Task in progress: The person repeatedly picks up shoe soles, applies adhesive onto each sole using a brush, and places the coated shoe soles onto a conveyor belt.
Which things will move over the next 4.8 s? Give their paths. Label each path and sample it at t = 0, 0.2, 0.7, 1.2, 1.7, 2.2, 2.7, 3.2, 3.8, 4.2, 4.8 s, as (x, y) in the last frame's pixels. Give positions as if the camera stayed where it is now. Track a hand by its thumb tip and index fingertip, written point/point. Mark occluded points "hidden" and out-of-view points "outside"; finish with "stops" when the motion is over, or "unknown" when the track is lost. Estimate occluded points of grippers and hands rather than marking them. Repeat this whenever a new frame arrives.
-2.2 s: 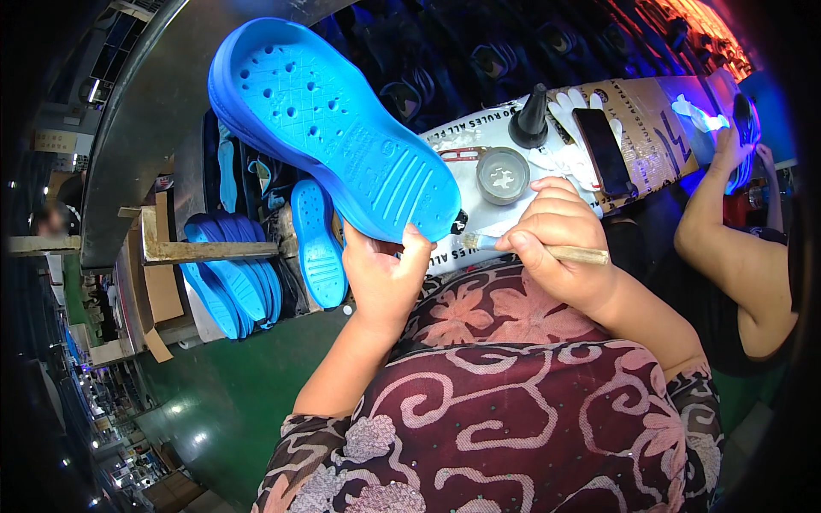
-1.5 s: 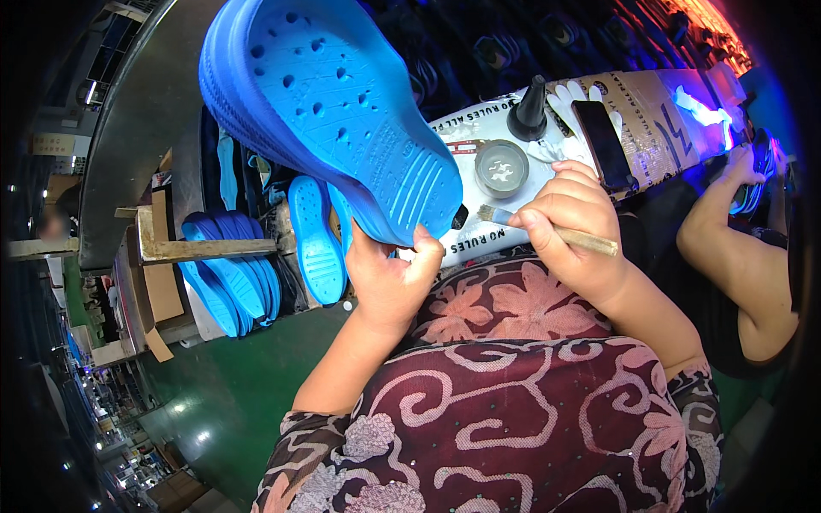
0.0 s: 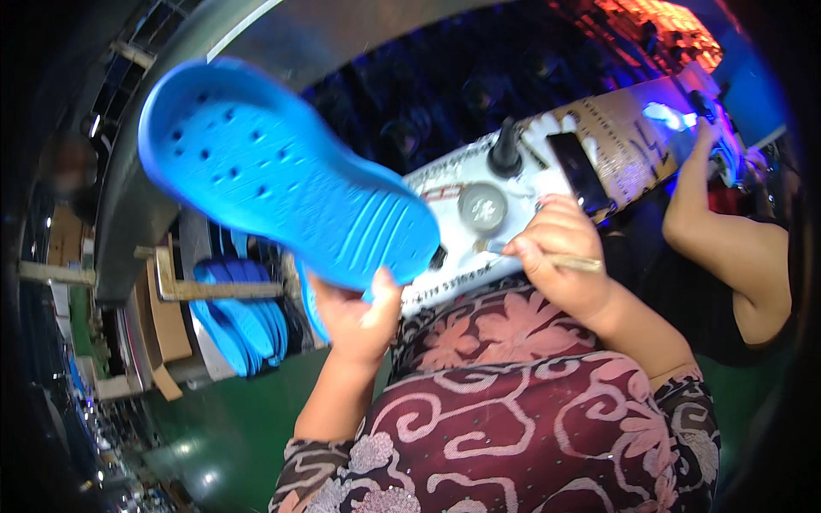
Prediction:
wooden-handled glue brush: (539, 255) (550, 246) (594, 232) (564, 235) (555, 241) (538, 238) (514, 267) (509, 264) (513, 269) (506, 274) (504, 283)
blue shoe sole: (290, 177) (360, 168) hidden hidden hidden hidden hidden hidden hidden hidden hidden
blue shoe sole: (346, 266) (346, 266) (346, 266) (346, 266) (362, 260) (337, 223) (334, 199) (333, 199) (320, 206) (303, 239) (314, 277)
left hand: (384, 271)/(335, 232) (385, 287)/(362, 218) unknown
right hand: (518, 248)/(523, 253) (535, 234)/(541, 249) (584, 219)/(583, 231) (556, 223)/(549, 235) (541, 227)/(533, 240) (527, 218)/(518, 243) (495, 259)/(498, 270) (488, 254)/(493, 266) (491, 265)/(497, 269) (484, 268)/(492, 273) (482, 278)/(493, 278)

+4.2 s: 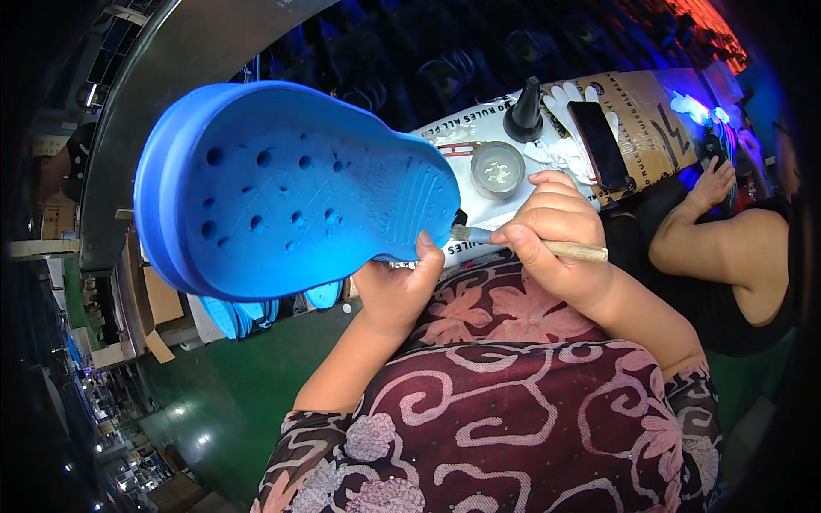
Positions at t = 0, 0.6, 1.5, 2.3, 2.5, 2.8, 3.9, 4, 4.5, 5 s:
wooden-handled glue brush: (530, 244) (526, 254) (623, 222) (537, 192) (508, 205) (533, 211) (519, 254) (512, 257) (515, 259) (520, 260)
blue shoe sole: (295, 192) (306, 236) hidden hidden hidden hidden hidden hidden hidden hidden
blue shoe sole: (322, 295) hidden hidden (315, 242) (326, 237) (304, 214) (325, 163) (324, 161) (326, 158) (305, 184)
left hand: (429, 236)/(404, 210) (436, 232)/(403, 194) unknown
right hand: (507, 235)/(513, 240) (502, 246)/(514, 246) (614, 203)/(609, 217) (543, 160)/(528, 192) (508, 170)/(501, 202) (536, 177)/(521, 209) (494, 245)/(502, 249) (486, 252)/(495, 253) (490, 254)/(500, 255) (495, 254)/(509, 259)

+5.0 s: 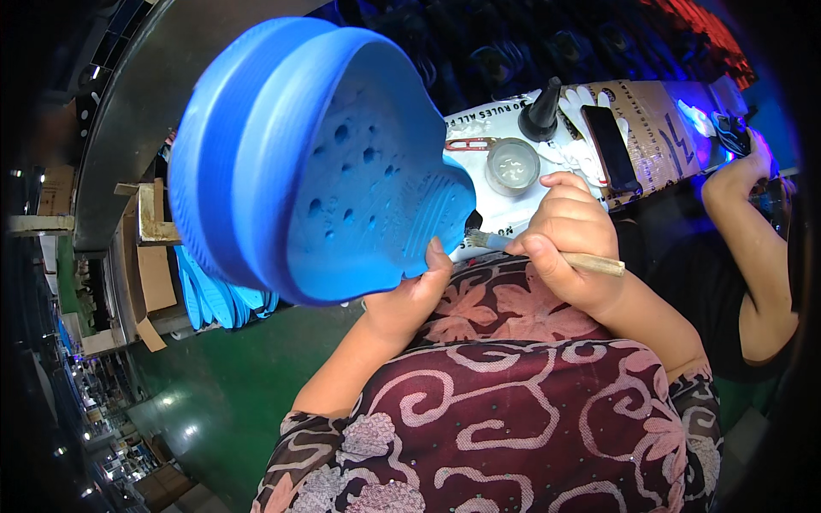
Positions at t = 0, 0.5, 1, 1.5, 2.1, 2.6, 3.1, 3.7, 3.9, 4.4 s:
wooden-handled glue brush: (545, 253) (566, 257) (602, 222) (642, 222) (498, 187) (319, 216) (278, 261) (350, 260) (383, 223) (557, 158)
blue shoe sole: (321, 167) (383, 246) (380, 118) hidden hidden hidden hidden hidden hidden hidden
stack of blue shoe soles: (231, 298) (231, 298) (231, 298) (231, 298) (231, 298) (231, 298) (221, 275) (315, 337) (322, 294) (303, 222)
stack of blue shoe soles: (262, 301) (262, 301) (262, 301) (262, 301) (262, 301) (262, 301) (224, 261) (314, 287) (348, 248) (380, 197)
blue shoe sole: (232, 260) (232, 260) (232, 260) (232, 260) (232, 260) (232, 260) (235, 253) (315, 291) (345, 248) (332, 227)
blue shoe sole: (204, 282) (204, 282) (204, 282) (204, 282) (204, 282) (204, 282) (210, 278) (304, 342) (315, 299) hidden
left hand: (439, 241)/(428, 220) (436, 250)/(421, 222) (461, 254)/(433, 147) unknown
right hand: (522, 245)/(533, 251) (527, 238)/(532, 244) (593, 200)/(585, 220) (633, 202)/(620, 216) (496, 160)/(484, 187) (311, 228)/(300, 222) (258, 281)/(287, 246) (346, 289)/(349, 245) (371, 261)/(388, 222) (573, 122)/(530, 135)

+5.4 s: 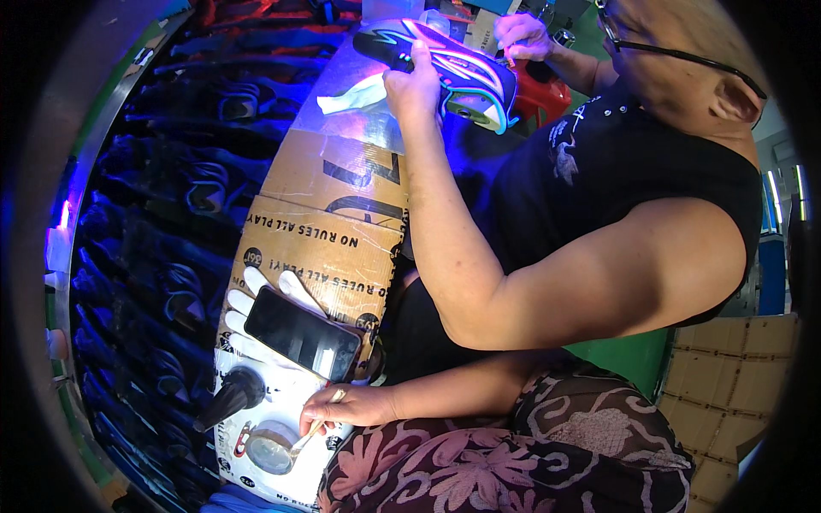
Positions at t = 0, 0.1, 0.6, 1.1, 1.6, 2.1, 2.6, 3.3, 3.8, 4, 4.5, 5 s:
wooden-handled glue brush: (317, 422) (316, 422) (316, 420) (315, 421) (311, 417) (295, 431) (277, 449) outside outside stops
left hand: (261, 506)/(243, 507) (261, 506)/(242, 506) (259, 506)/(240, 506) (258, 505)/(239, 503) outside/(247, 512) outside outside outside outside outside stops
right hand: (308, 410)/(307, 435) (307, 410)/(307, 434) (306, 408)/(307, 432) (306, 403)/(307, 428) (304, 394)/(303, 423) (281, 431)/(289, 433) (263, 456)/(271, 446) (280, 512)/(287, 506) outside outside outside unknown

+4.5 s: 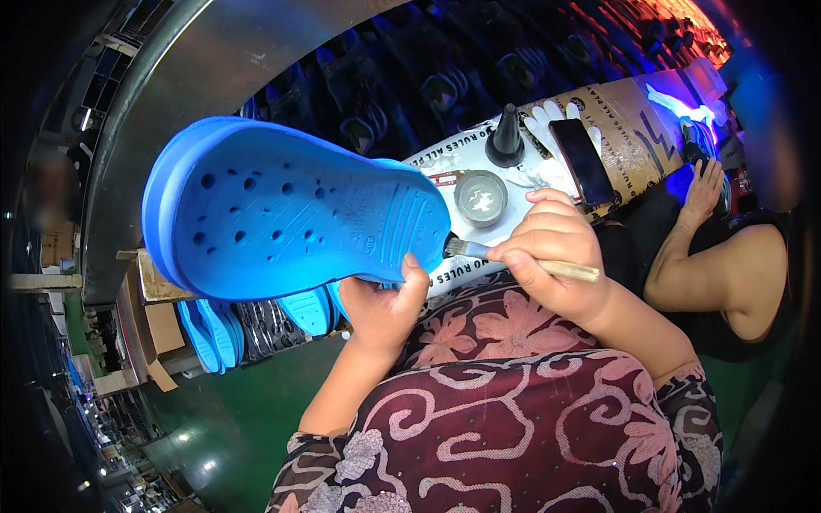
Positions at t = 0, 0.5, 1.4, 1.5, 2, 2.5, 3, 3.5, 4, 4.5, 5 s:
wooden-handled glue brush: (523, 259) (525, 260) (527, 263) (520, 268) (526, 266) (541, 261) (610, 237) (649, 238) (582, 228) stops
blue shoe sole: (298, 212) (291, 222) (295, 219) (292, 227) (293, 228) (296, 218) (471, 130) hidden hidden hidden hidden
blue shoe sole: (304, 310) (304, 310) (304, 310) (304, 310) (304, 310) (304, 310) (304, 310) (304, 310) (304, 310) (297, 269) (318, 281)
left hand: (413, 256)/(385, 231) (409, 262)/(380, 230) (414, 262)/(387, 237) (415, 263)/(388, 238) (416, 261)/(392, 239) (416, 262)/(395, 239) (469, 296)/(447, 184) unknown

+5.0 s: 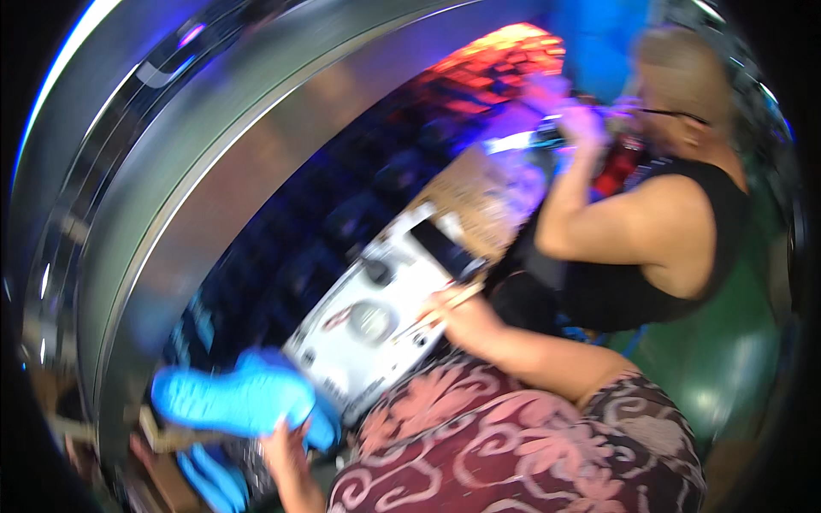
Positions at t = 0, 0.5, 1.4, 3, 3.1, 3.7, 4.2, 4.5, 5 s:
wooden-handled glue brush: (443, 310) (398, 352) (393, 363) (413, 350) (412, 348) (509, 292) (521, 279) (486, 297) (447, 309)
blue shoe sole: (233, 400) (242, 339) (245, 339) (241, 332) (241, 332) (399, 221) outside outside hidden
left hand: (280, 419)/(270, 403) (326, 377)/(314, 362) (333, 381)/(321, 367) (336, 372)/(327, 358) (337, 372)/(328, 358) (392, 333)/(380, 259) (432, 190)/(434, 175) (310, 375)/(291, 356) (287, 424)/(274, 422)
right hand: (426, 298)/(416, 322) (383, 350)/(389, 355) (380, 367)/(385, 362) (397, 350)/(401, 350) (395, 351)/(399, 350) (489, 281)/(486, 297) (508, 267)/(502, 283) (475, 284)/(470, 299) (431, 303)/(426, 317)

